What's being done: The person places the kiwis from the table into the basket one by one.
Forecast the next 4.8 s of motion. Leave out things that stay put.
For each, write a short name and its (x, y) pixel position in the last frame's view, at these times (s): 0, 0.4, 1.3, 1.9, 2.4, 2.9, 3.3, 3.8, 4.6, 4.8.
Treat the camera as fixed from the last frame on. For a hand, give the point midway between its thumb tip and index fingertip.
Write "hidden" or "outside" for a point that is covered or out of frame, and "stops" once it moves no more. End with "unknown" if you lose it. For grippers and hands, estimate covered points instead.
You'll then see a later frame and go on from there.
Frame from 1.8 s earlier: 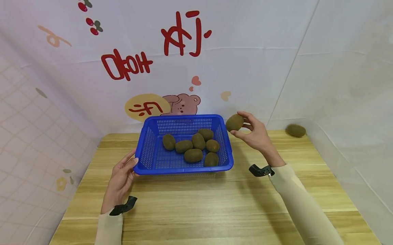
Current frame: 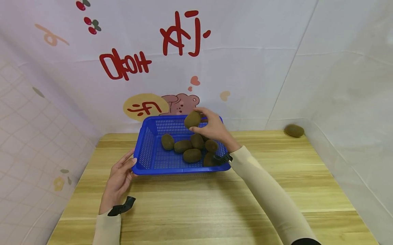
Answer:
brown kiwi: (193, 120) (191, 120) (180, 137) stops
right hand: (191, 119) (190, 118) (199, 119) (211, 121) (225, 122) (239, 122) (247, 122) (258, 122) (276, 122) (281, 123)

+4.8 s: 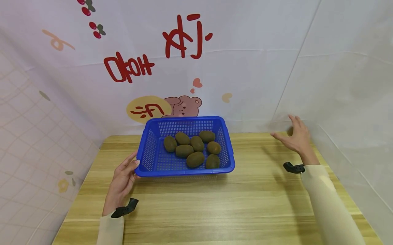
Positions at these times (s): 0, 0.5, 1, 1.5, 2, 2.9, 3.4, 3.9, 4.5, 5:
brown kiwi: (297, 132) (297, 132) (297, 132) (297, 131) (297, 131) (297, 129) (294, 129) (283, 129) (268, 127) (252, 126)
right hand: (283, 124) (292, 126) (298, 128) (297, 130) (297, 131) (298, 127) (296, 127) (285, 127) (270, 126) (253, 125)

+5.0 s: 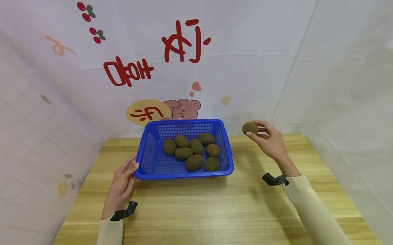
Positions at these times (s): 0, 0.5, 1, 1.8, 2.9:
brown kiwi: (250, 129) (233, 128) (214, 129) (187, 138) (164, 157)
right hand: (252, 128) (234, 126) (214, 128) (186, 136) (188, 141)

